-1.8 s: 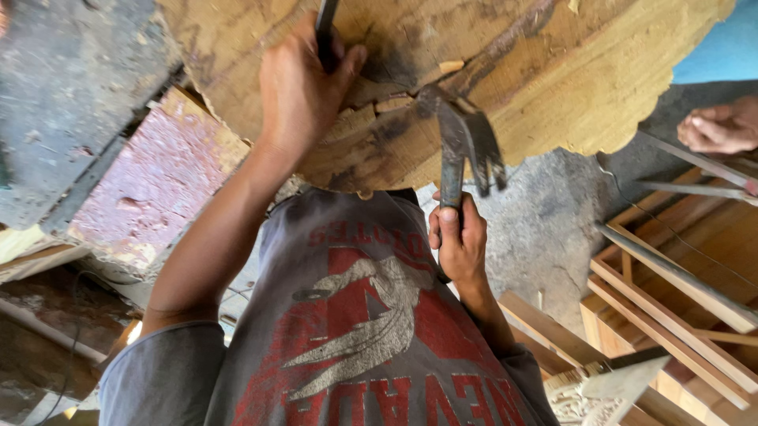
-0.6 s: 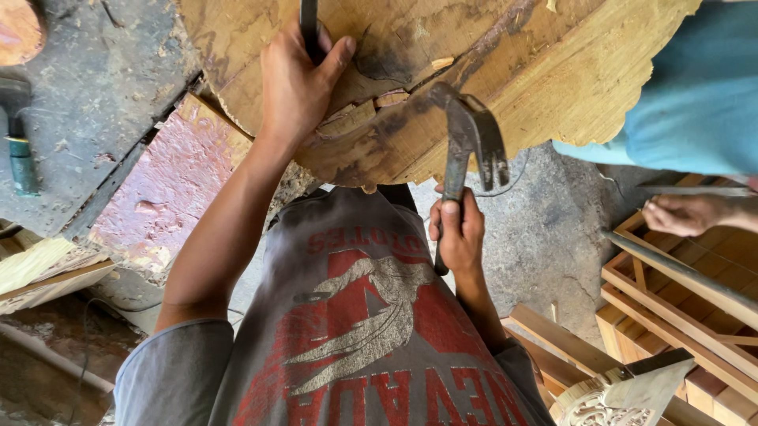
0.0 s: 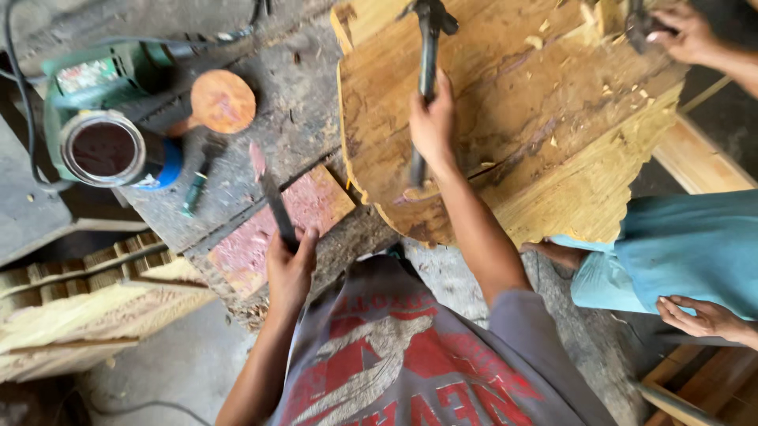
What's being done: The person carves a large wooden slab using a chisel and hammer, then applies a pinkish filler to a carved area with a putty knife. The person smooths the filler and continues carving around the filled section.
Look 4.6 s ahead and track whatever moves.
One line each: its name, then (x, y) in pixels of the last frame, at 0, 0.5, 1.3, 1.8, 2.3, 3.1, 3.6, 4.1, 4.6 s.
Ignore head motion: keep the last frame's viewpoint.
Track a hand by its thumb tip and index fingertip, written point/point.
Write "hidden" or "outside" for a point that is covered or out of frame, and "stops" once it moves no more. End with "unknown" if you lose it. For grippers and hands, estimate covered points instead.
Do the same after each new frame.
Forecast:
claw hammer: (428, 73) (362, 53) stops
putty knife with black handle: (275, 204) (268, 231) (486, 219) (520, 205) (530, 153) (527, 206) (486, 196) (507, 148) (502, 165)
left hand: (311, 228)/(304, 241) (313, 262)/(306, 258) (424, 168)/(425, 149) (425, 168)/(424, 144) (426, 169)/(427, 141) (425, 166)/(428, 141) (424, 162)/(425, 136) (418, 172)/(422, 144) (415, 171)/(417, 146)
right hand: (416, 92)/(436, 66) (301, 247)/(294, 220) (485, 245)/(494, 224) (523, 232)/(533, 215) (549, 149)/(535, 145) (538, 215)/(538, 205) (500, 213)/(501, 200) (542, 147)/(525, 144) unknown

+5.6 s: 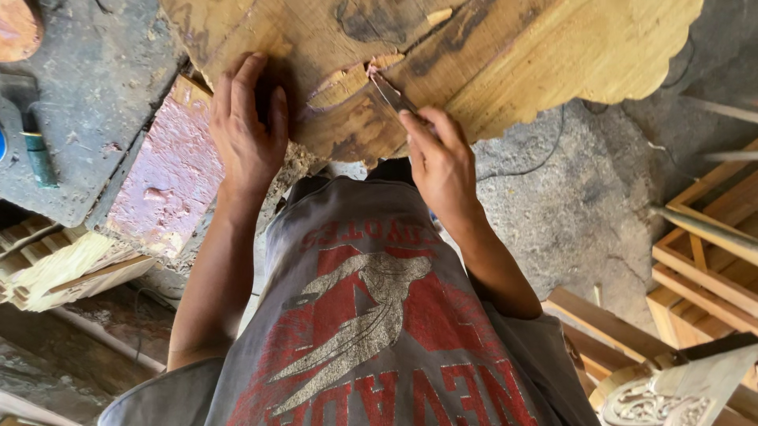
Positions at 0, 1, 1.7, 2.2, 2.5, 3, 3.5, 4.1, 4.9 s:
putty knife with black handle: (403, 106) (413, 94) (414, 96) (431, 95) (442, 101) (340, 57) (397, 23) (401, 45) (235, 138)
small wood chip: hidden hidden hidden hidden hidden hidden outside (460, 102) (382, 101)
left hand: (273, 89)/(256, 55) (272, 90)/(254, 55) (272, 91)/(256, 55) (274, 92)/(256, 61) (329, 115)/(333, 98) (373, 109)/(375, 120) (428, 76)/(426, 73) (443, 104)/(442, 97) (278, 162)/(279, 153)
right hand: (415, 132)/(409, 110) (430, 121)/(414, 103) (434, 111)/(417, 98) (449, 119)/(441, 100) (447, 119)/(448, 110) outside outside (465, 112)/(462, 87) (402, 106)/(395, 94)

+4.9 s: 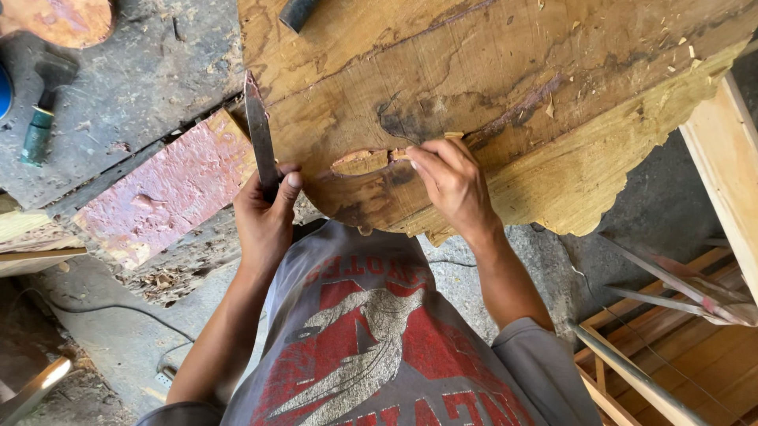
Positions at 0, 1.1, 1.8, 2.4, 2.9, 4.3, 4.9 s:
claw hammer: (300, 11) (300, 11) (300, 11) (300, 11) hidden (414, 215) (437, 207)
putty knife with black handle: (262, 142) (281, 147) (294, 142) (313, 150) (261, 151) (299, 127) (278, 123)
small wood chip: (402, 154) (404, 157) (406, 159) (404, 136) stops
left hand: (296, 177)/(296, 168) (311, 184)/(307, 173) (319, 180)/(317, 173) (338, 190)/(340, 196) (296, 182)/(302, 188) (318, 165)/(319, 173) (303, 164)/(306, 169)
right hand: (417, 164)/(415, 152) (409, 170)/(413, 158) (405, 171)/(410, 169) (421, 122)/(424, 102) unknown

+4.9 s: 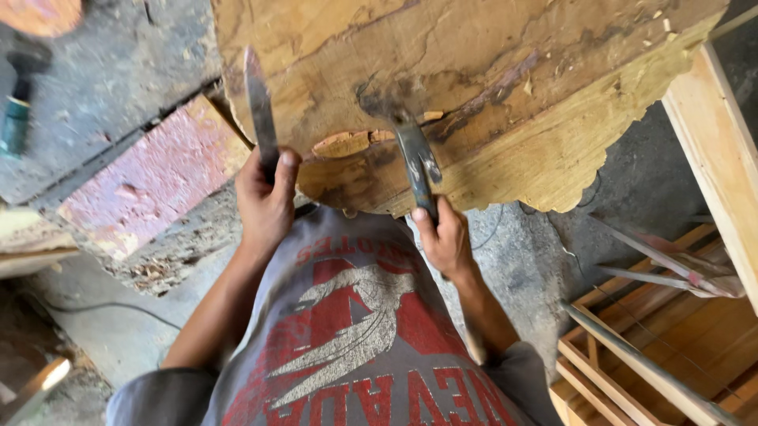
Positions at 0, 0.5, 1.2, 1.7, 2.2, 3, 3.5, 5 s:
claw hammer: (420, 187) outside outside stops
putty knife with black handle: (262, 116) (187, 156) (331, 119) (348, 121) (354, 129) (304, 121) stops
pale wood sliver: (434, 115) (434, 115) (406, 137) (372, 164) (382, 149) (383, 83) (395, 83) (381, 73)
left hand: (288, 154)/(292, 159) (229, 186)/(239, 188) (346, 163)/(348, 159) (370, 170)/(378, 163) (379, 180)/(386, 179) (346, 162)/(346, 163) (341, 162)/(342, 164) (338, 157)/(342, 154)
right hand: (415, 202)/(420, 205) outside (419, 139)/(418, 134) (401, 200)/(402, 196) (385, 183)/(388, 149) (400, 103)/(399, 94) (412, 102)/(414, 97) (394, 115)/(398, 100)

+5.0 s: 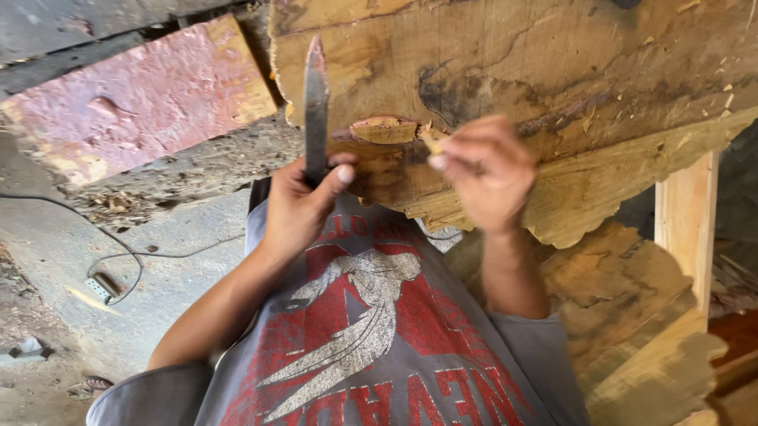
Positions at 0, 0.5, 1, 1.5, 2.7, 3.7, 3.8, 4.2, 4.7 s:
putty knife with black handle: (315, 116) (200, 110) (144, 149) (92, 185) (158, 223) (197, 219) (185, 219) (210, 203) (393, 210)
pale wood sliver: (435, 146) (247, 158) hidden hidden (84, 218) (131, 189) (139, 188) (163, 192) (336, 170)
left hand: (347, 174)/(352, 165) (251, 179)/(268, 173) (79, 208)/(86, 200) (38, 194)/(40, 181) (57, 202)/(42, 192) (103, 212)/(115, 209) (108, 213)/(118, 211) (134, 214)/(139, 211) (328, 187)/(335, 186)
right hand: (425, 152)/(436, 141) (257, 192)/(239, 174) (157, 183)/(146, 163) (137, 208)/(115, 190) (194, 238)/(172, 230) (219, 230)/(196, 230) (217, 234)/(187, 232) (248, 221)/(222, 211) (342, 196)/(351, 185)

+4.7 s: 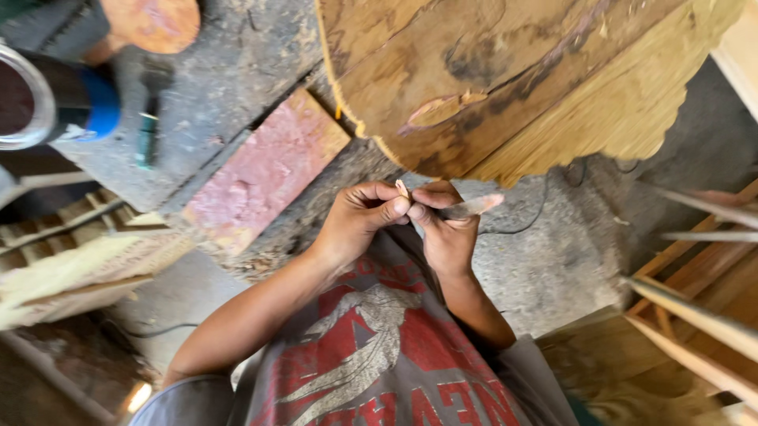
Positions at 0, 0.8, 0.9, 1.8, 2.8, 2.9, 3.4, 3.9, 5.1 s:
claw hammer: hidden (574, 10) (574, 10) (574, 10) (574, 10) (574, 10) (574, 10) (554, 44) (464, 189)
putty knife with black handle: (459, 209) (653, 175) (633, 168) (505, 145) (507, 132) (493, 136) (532, 88) (319, 123) (359, 80)
pale wood sliver: (403, 191) (580, 169) (566, 169) (475, 160) (480, 147) (474, 146) (471, 147) (467, 150) hidden
left hand: (402, 203)/(406, 202) (457, 154)/(453, 142) (456, 153)/(455, 141) unknown
right hand: (413, 209)/(418, 198) (597, 167)/(592, 160) (586, 167)/(581, 163) (492, 153)/(492, 155) (483, 141)/(483, 142) (481, 144)/(482, 139) (517, 112)/(495, 82) (486, 23)/(494, 15) (455, 229)/(454, 227)

